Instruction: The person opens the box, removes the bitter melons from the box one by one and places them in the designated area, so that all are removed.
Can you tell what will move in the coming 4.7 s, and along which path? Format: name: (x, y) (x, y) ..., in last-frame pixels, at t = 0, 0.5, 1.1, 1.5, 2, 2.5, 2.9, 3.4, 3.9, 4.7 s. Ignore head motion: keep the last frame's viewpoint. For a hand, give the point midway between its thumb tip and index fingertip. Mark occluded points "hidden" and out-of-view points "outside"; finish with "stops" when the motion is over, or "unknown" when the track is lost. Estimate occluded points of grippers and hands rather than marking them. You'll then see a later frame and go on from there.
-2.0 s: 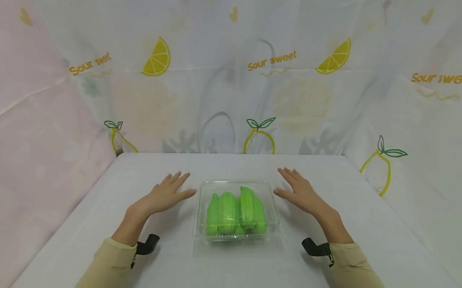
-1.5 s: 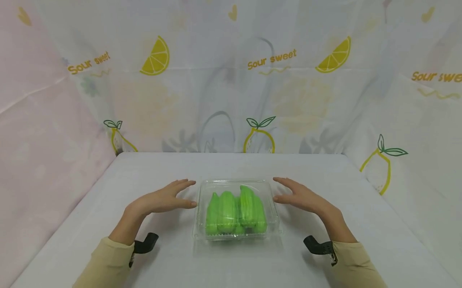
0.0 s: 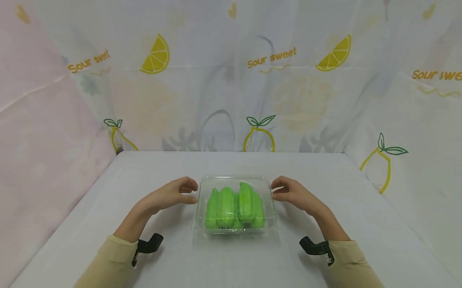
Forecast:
right hand: (267, 192) (268, 195) (267, 194) (266, 194) (267, 197) (270, 202) (269, 205) stops

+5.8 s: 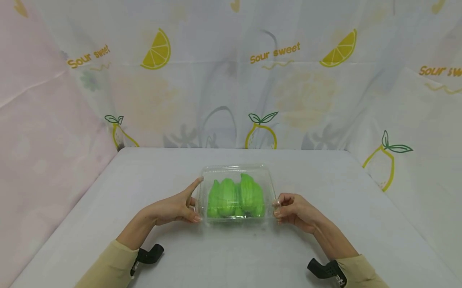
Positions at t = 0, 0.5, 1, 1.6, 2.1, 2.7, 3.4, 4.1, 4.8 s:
left hand: (197, 197) (198, 197) (197, 199) (198, 201) (198, 204) stops

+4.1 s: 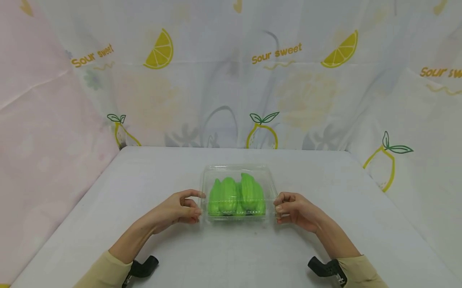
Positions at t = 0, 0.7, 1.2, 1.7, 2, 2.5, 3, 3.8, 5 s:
left hand: (199, 205) (199, 204) (199, 203) (198, 202) (197, 202) (198, 203) (195, 190) stops
right hand: (274, 208) (276, 210) (274, 201) (275, 198) (276, 196) (279, 194) (281, 190) (280, 178) (276, 149)

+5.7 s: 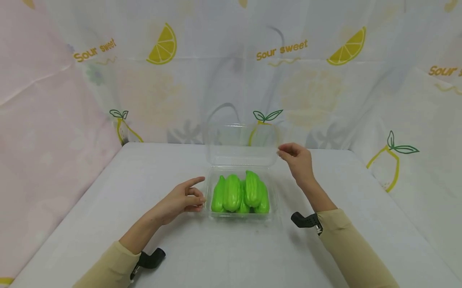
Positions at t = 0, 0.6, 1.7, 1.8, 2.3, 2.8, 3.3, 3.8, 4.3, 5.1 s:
right hand: (275, 150) (272, 154) (269, 157) (269, 158) (268, 160) (267, 163) (267, 162) (271, 159) (270, 160) (251, 170)

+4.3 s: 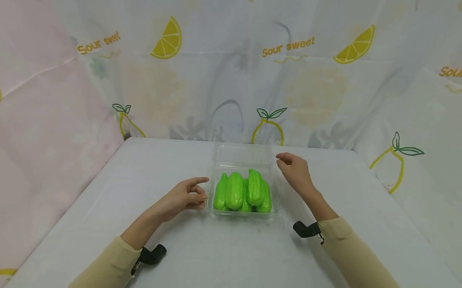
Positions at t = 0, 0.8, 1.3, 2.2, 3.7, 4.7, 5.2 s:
green bitter melon: (255, 187) (255, 187) (255, 187) (254, 187) (271, 164) (285, 162) (283, 167)
right hand: (274, 158) (254, 168) (247, 178) (248, 185) (265, 160) (282, 159) (279, 164)

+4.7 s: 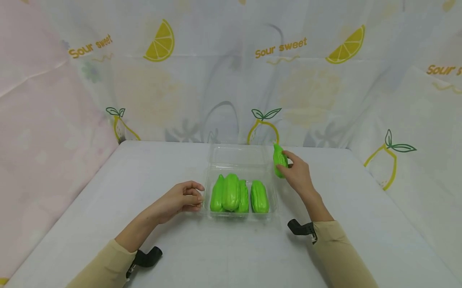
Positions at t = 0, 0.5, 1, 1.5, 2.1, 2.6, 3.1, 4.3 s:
right hand: (277, 159) (275, 164) (274, 164) (274, 164) (278, 162) (276, 156) (263, 160) (228, 185)

